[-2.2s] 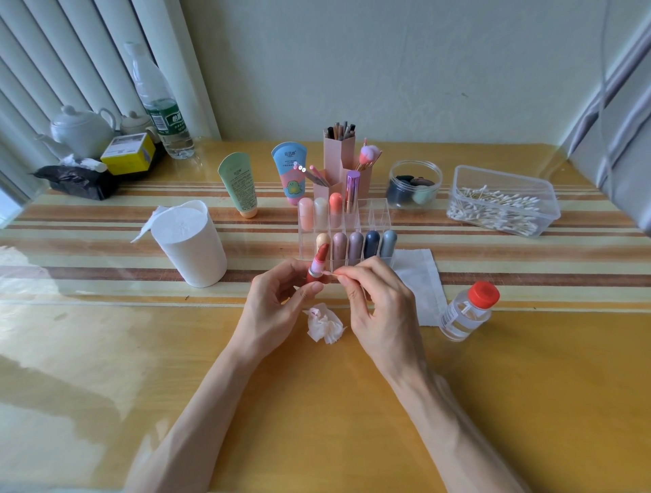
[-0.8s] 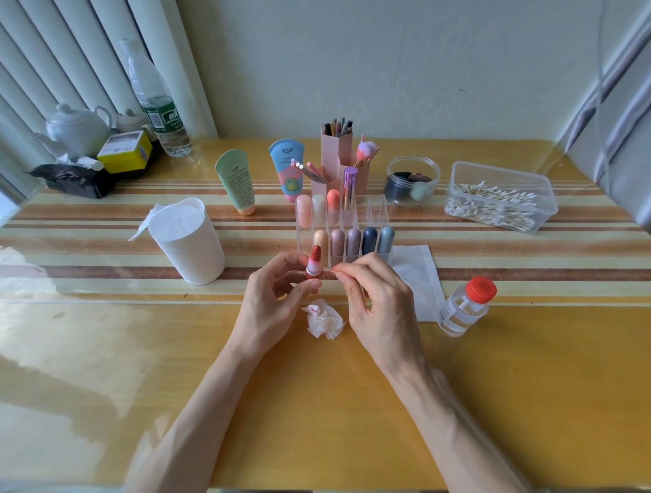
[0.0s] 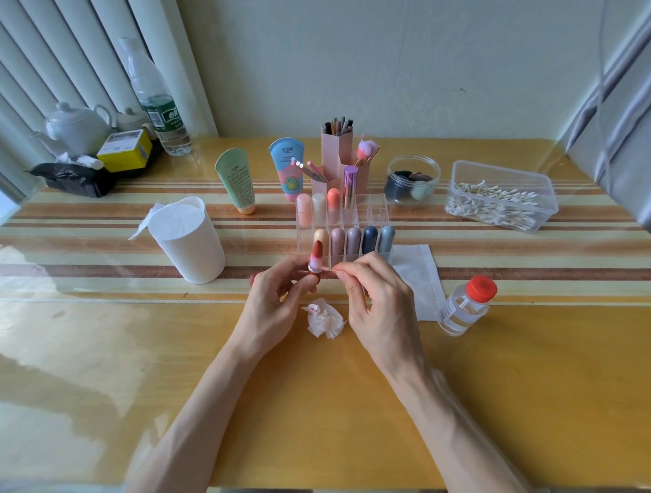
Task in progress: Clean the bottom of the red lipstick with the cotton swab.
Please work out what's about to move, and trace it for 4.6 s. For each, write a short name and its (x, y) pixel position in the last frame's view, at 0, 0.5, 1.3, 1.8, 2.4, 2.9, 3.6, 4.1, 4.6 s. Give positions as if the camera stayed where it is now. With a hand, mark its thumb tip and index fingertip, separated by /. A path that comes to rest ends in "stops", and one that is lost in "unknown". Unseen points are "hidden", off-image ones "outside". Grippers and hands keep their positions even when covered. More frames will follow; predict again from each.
red lipstick: (315, 263) (310, 264) (281, 252) stops
red lipstick cap: (252, 278) (252, 278) hidden hidden (250, 280) (296, 281) (294, 279) (302, 288) (298, 283)
cotton swab: (330, 269) (331, 268) (353, 256) (351, 256) (346, 261) (320, 277) (313, 279) (320, 286) (318, 278)
left hand: (315, 277)/(322, 264) (319, 278)/(323, 265) (288, 257)/(278, 251) (291, 261)/(281, 257) (257, 289)/(253, 267) (301, 291)/(295, 276) (299, 284)/(295, 271) (309, 295)/(307, 278) (303, 289)/(301, 273)
right hand: (348, 270)/(340, 266) (350, 269)/(343, 264) (367, 259)/(363, 253) (365, 260)/(362, 255) (360, 265)/(356, 255) (346, 279)/(335, 268) (328, 286)/(323, 279) (342, 291)/(331, 282) (329, 281)/(330, 278)

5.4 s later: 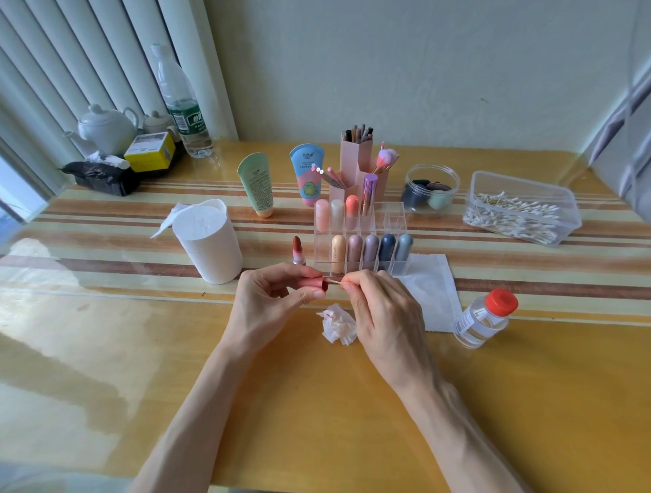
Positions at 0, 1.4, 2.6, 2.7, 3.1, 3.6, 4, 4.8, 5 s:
red lipstick: (298, 257) (298, 257) (298, 257) (298, 257) (298, 257) (298, 254) (305, 259) (314, 265) (321, 269)
red lipstick cap: (314, 285) (321, 284) (297, 261) (276, 254) (267, 254) (272, 266) (269, 268) (269, 274) (271, 275)
cotton swab: (335, 282) (410, 289) hidden hidden (414, 293) stops
left hand: (321, 291)/(316, 275) (329, 290)/(324, 276) (291, 259)/(307, 265) (272, 250)/(289, 253) (261, 248)/(274, 243) (302, 255)/(297, 246) (296, 255)/(304, 263) (311, 260)/(309, 261) (317, 263)/(312, 262)
right hand: (352, 285)/(350, 285) (413, 300)/(415, 293) (362, 282)/(367, 275) (349, 281)/(353, 273) (339, 283)/(339, 281) (339, 282)/(340, 281) (328, 277)/(315, 266) (327, 277)/(318, 267) (320, 289)/(328, 273)

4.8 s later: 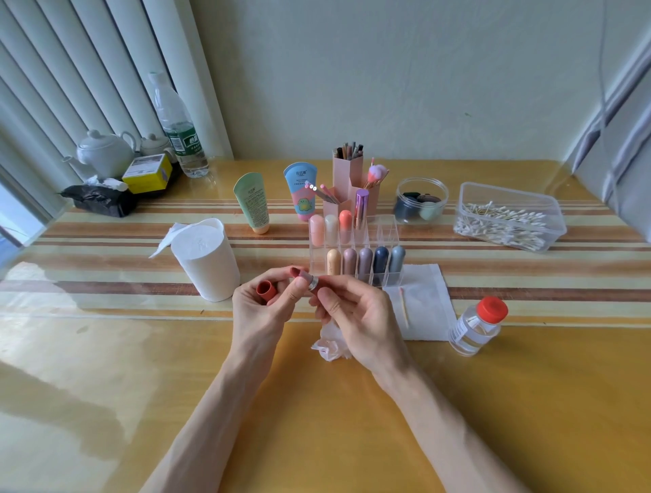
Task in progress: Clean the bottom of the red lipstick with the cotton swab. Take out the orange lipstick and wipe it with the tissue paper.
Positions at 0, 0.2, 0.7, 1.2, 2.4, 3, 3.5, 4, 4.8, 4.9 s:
red lipstick: (309, 281) (316, 284) (335, 274) (334, 283) (322, 270) (323, 266) (320, 275) stops
red lipstick cap: (267, 291) (268, 291) (299, 280) (305, 277) (297, 264) (318, 244) (318, 256) (318, 263) stops
orange lipstick: (317, 239) (317, 239) (317, 239) (317, 239) (317, 239) (317, 239) (317, 239) (319, 234) (343, 273) (340, 287)
pale pink lipstick cap: (316, 223) (316, 223) (316, 223) (316, 223) (316, 223) (316, 223) (316, 223) (317, 222) (332, 255) (332, 271)
left hand: (306, 275)/(305, 276) (312, 278)/(307, 277) (294, 269)/(305, 244) (317, 288)/(307, 270) (316, 275)/(312, 271) (324, 265)/(315, 238) (321, 275)/(317, 253) (320, 225)/(311, 212) (339, 257)/(333, 248) (340, 275)/(336, 267)
right hand: (323, 291)/(313, 281) (316, 303)/(323, 288) (338, 283)/(340, 266) (333, 293)/(334, 266) (335, 294)/(340, 270) (362, 291)/(358, 274) (361, 291)/(358, 274) (366, 288)/(362, 272) (337, 288)/(349, 263) (333, 297)/(342, 282)

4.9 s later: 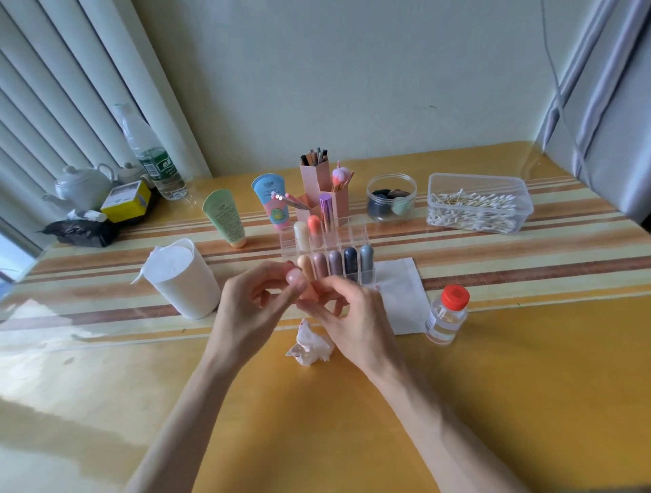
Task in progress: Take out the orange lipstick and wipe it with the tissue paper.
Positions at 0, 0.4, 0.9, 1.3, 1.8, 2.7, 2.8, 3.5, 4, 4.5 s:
orange lipstick: (307, 292) (310, 290) (295, 293) (293, 294) (288, 293) (262, 288) (260, 286) (295, 291) (292, 292) (303, 297)
pale pink lipstick cap: (296, 278) (255, 303) hidden hidden hidden hidden hidden (247, 304) stops
crumpled white tissue: (310, 346) (310, 346) (310, 346) (310, 346) (310, 346) (311, 346) (317, 347) (316, 284) (301, 292) (303, 298)
left hand: (303, 280)/(300, 273) (258, 300)/(253, 286) (292, 295)/(292, 286) (280, 292)/(285, 286) (280, 294)/(288, 294) (274, 294)/(282, 293) (270, 290)/(279, 294) (295, 301)/(310, 310) (287, 296)/(302, 321) (286, 301)/(304, 334)
right hand: (301, 302)/(311, 286) (307, 302)/(316, 289) (296, 309)/(302, 292) (304, 292)/(291, 291) (298, 302)/(296, 298) (301, 345)/(316, 336) (304, 350)/(324, 348) (319, 293)/(324, 295) (316, 300)/(306, 295) (304, 304)/(297, 316)

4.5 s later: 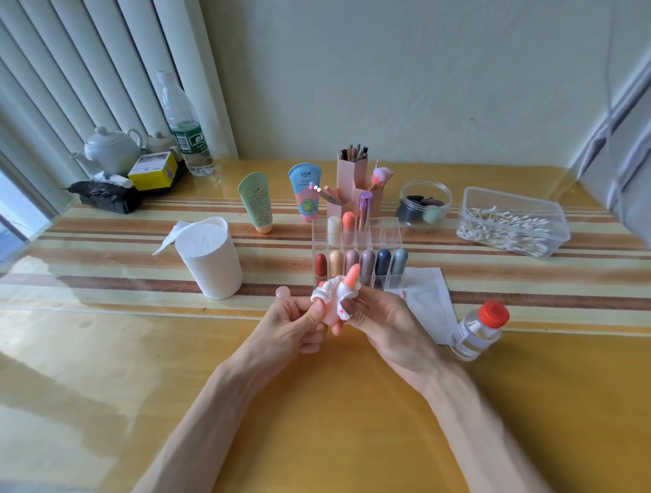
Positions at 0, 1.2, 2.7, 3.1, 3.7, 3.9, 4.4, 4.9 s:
crumpled white tissue: (338, 294) (345, 280) stops
left hand: (329, 295)/(338, 330) (343, 309)/(339, 298) (338, 305)/(335, 301) (338, 305)/(336, 303) (333, 295)/(342, 306) (341, 305)/(335, 304) (337, 299)/(345, 299) (332, 300)/(340, 297)
right hand: (342, 300)/(331, 311) (351, 285)/(338, 285) stops

